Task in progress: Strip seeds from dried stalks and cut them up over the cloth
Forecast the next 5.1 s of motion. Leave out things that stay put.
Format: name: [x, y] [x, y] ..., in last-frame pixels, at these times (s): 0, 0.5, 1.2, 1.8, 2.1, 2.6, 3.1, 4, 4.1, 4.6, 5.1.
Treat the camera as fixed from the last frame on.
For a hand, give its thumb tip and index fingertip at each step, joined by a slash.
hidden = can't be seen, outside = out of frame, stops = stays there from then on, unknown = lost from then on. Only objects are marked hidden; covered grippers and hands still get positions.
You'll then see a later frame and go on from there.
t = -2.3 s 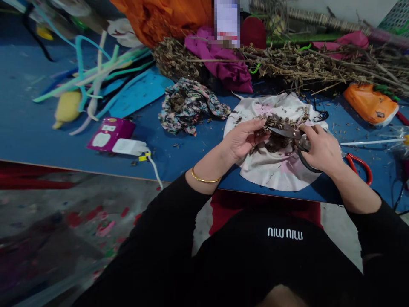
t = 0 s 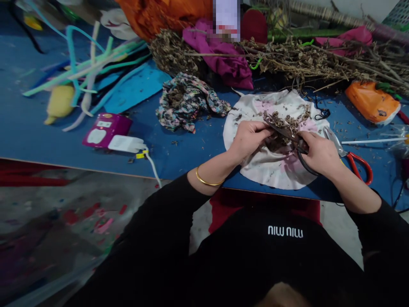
left hand: [274, 132]/[276, 135] [276, 135]/[274, 139] [276, 136]/[272, 142] [275, 135]/[277, 135] [277, 135]/[277, 135] [275, 138]/[276, 137] [272, 129]/[271, 129] [274, 134]/[273, 126] [274, 133]/[272, 131] [275, 134]/[275, 136] [277, 138]/[275, 141]

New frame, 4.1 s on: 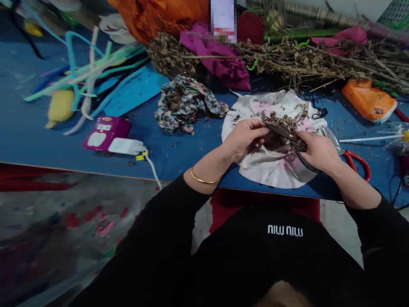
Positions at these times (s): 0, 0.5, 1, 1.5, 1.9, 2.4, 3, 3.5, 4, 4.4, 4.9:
left hand: [272, 132]/[270, 130] [273, 134]/[273, 136] [275, 138]/[273, 141] [272, 130]/[271, 132] [273, 130]/[275, 131] [271, 131]/[270, 135] [272, 132]/[270, 138] [270, 129]/[272, 124] [270, 133]/[271, 135] stops

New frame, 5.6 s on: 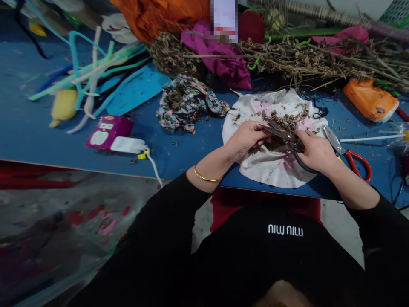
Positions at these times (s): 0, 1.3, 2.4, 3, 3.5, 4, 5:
black metal scissors: [291, 140] [291, 140] [292, 139] [291, 140] [291, 140] [290, 142] [289, 149]
left hand: [274, 133]/[273, 135] [270, 135]/[272, 138] [272, 136]/[270, 141] [275, 136]/[272, 139] [273, 134]/[272, 139] [273, 138]/[276, 138] [254, 116]/[260, 113]

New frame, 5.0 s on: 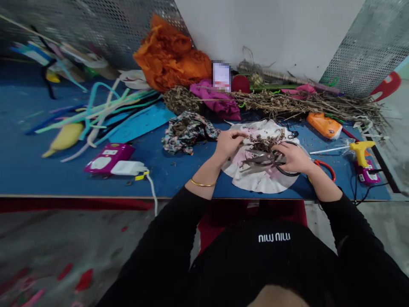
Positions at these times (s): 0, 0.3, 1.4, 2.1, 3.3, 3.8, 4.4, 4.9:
left hand: [242, 139]/[247, 137] [242, 140]/[247, 138] [241, 141]/[244, 141] [242, 141]/[246, 142] stops
right hand: [277, 165]/[271, 150] [279, 168]/[272, 157] [333, 107]/[329, 109] [347, 92]/[343, 93] [348, 82]/[347, 85] [350, 81]/[350, 81] [322, 91]/[321, 94] [326, 101]/[325, 102]

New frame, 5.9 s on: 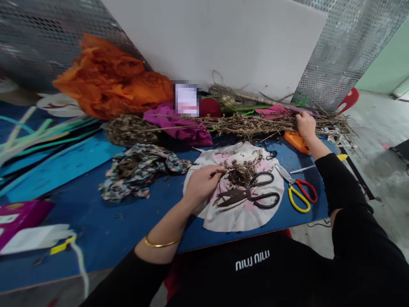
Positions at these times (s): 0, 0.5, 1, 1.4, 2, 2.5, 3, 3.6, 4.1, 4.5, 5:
black metal scissors: [248, 194] [248, 194] [248, 194] [248, 194] [248, 194] [248, 194] [248, 194] [250, 192] [255, 190] [262, 189] [281, 171]
thin dried stalk: hidden [287, 118] [311, 111] [306, 125] [244, 146] [240, 159] [243, 165] [223, 158] [226, 158] [225, 161] [225, 164]
left hand: [220, 172]/[226, 173] [220, 174]/[226, 174] [220, 172]/[227, 172] [219, 160]/[222, 153] [222, 154]/[227, 158] [235, 161]/[239, 167] [244, 172]/[248, 170] [230, 161]/[233, 164] [233, 160]/[235, 158] unknown
right hand: [297, 118]/[295, 119] [293, 118]/[288, 117] [324, 107]/[319, 110] [325, 120]/[319, 123] [262, 151]/[260, 151] [248, 166]/[251, 166] [246, 164]/[251, 164] [270, 193]/[259, 178] [272, 189]/[260, 177] [274, 191]/[264, 182] [284, 179]/[285, 168]

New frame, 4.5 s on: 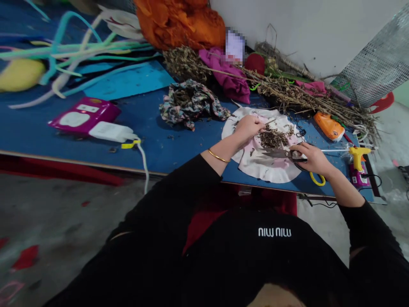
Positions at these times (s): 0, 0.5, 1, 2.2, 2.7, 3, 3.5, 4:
black metal scissors: [289, 154] [307, 145] [283, 139] [279, 138] [278, 140] stops
right hand: [296, 161]/[289, 150] [306, 154]/[307, 146] [284, 145]/[288, 131] [295, 124]/[291, 124] [288, 116]/[285, 117] [291, 117]/[288, 119] [293, 123]/[286, 122] [294, 120]/[290, 121]

